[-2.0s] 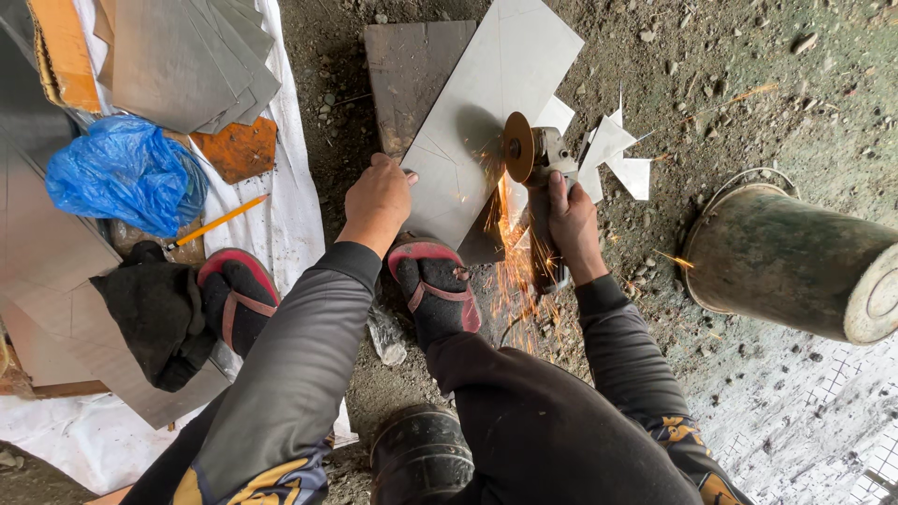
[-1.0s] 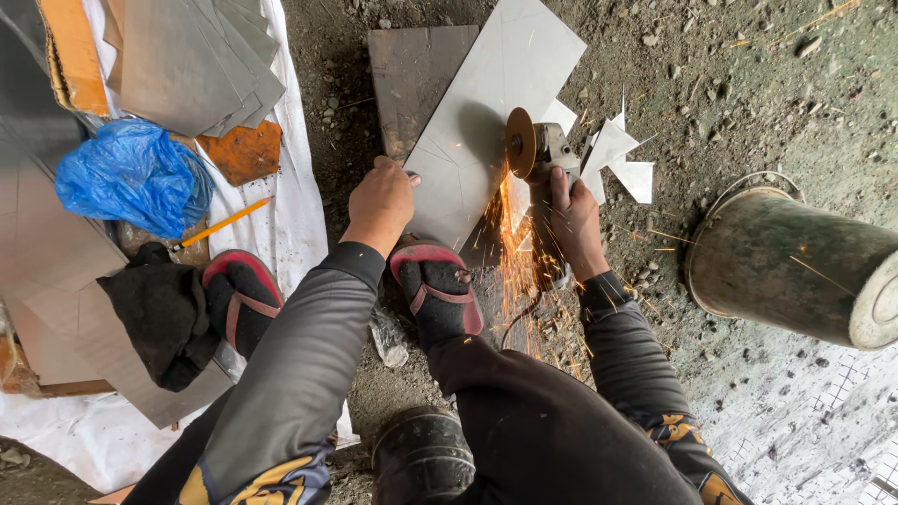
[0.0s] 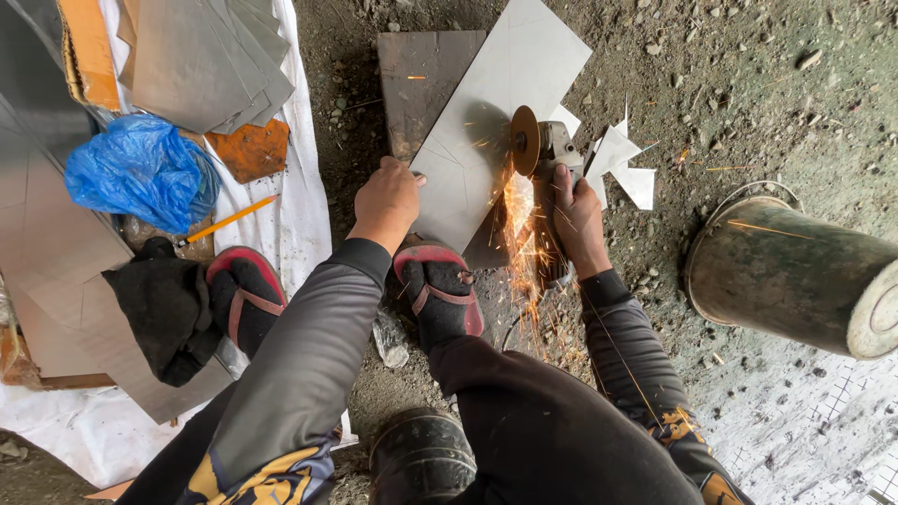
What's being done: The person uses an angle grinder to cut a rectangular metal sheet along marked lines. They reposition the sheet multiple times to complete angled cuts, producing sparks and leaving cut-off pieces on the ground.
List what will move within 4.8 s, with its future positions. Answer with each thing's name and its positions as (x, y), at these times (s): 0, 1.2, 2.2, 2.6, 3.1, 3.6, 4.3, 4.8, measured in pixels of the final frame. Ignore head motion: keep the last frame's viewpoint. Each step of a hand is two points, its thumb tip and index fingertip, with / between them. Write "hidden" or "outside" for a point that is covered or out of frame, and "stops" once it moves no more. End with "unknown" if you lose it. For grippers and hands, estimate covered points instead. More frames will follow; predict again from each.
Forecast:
angle grinder: (547, 177) (552, 163) (614, 299) (573, 250) (640, 260) (625, 284) (575, 269) (566, 262)
rectangular marked metal sheet: (494, 125) (495, 118) (488, 145) (481, 140) (491, 191) (480, 191) (507, 208) (507, 203)
left hand: (422, 177)/(392, 176) (424, 173)/(396, 174) (424, 179)/(401, 171) (419, 208)/(397, 208) (436, 234)/(424, 228) (415, 243)/(412, 231) (429, 261)/(406, 262) (439, 264)/(413, 261)
right hand: (562, 168)/(562, 192) (567, 154)/(563, 178) (668, 291)/(603, 283) (615, 248)/(582, 252) (607, 276)/(577, 273) (632, 309)/(606, 299) (602, 264)/(579, 267) (587, 252)/(574, 262)

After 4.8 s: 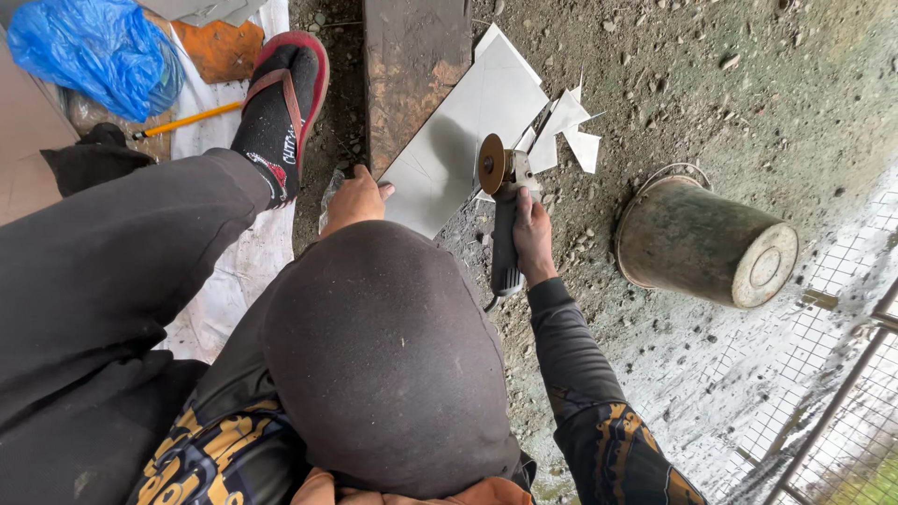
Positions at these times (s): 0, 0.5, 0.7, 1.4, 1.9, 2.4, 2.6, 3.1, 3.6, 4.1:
angle grinder: (507, 202) (507, 197) (507, 197) (507, 191) (507, 190) (511, 177) (512, 175) stops
right hand: (526, 191)/(513, 206) (523, 188)/(514, 207) (524, 186)/(511, 204) (522, 180)/(510, 200) (522, 178)/(510, 201) (525, 168)/(512, 186) (525, 165)/(511, 184) (526, 165)/(512, 183) (527, 164)/(511, 183) (528, 160)/(512, 174)

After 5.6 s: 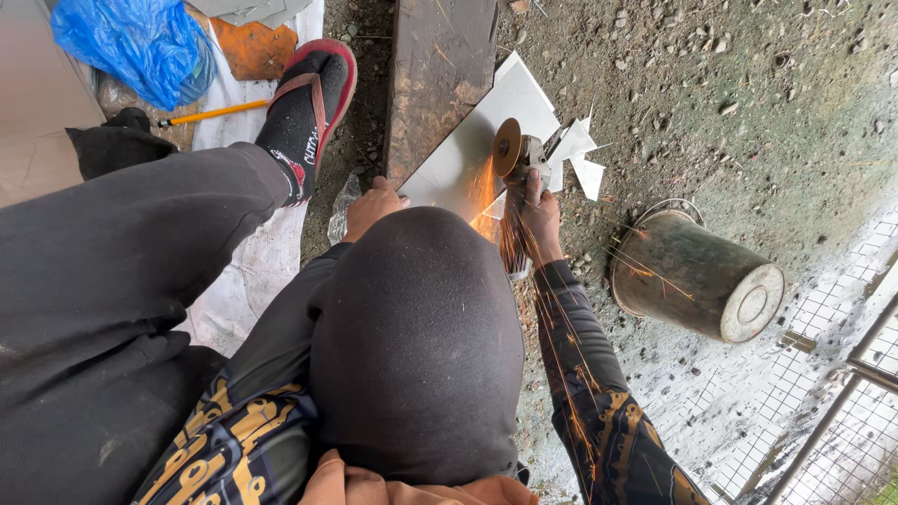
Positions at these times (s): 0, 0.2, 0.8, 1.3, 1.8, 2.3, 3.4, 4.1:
angle grinder: (519, 182) (518, 181) (519, 174) (520, 174) (521, 171) (522, 169) (521, 167) (521, 159)
right hand: (534, 174)/(519, 193) (531, 172)/(517, 190) (535, 166)/(520, 181) (536, 165)/(519, 180) (536, 159)/(521, 181) (537, 157)/(521, 181) (538, 155)/(525, 175) (537, 147)/(517, 169)

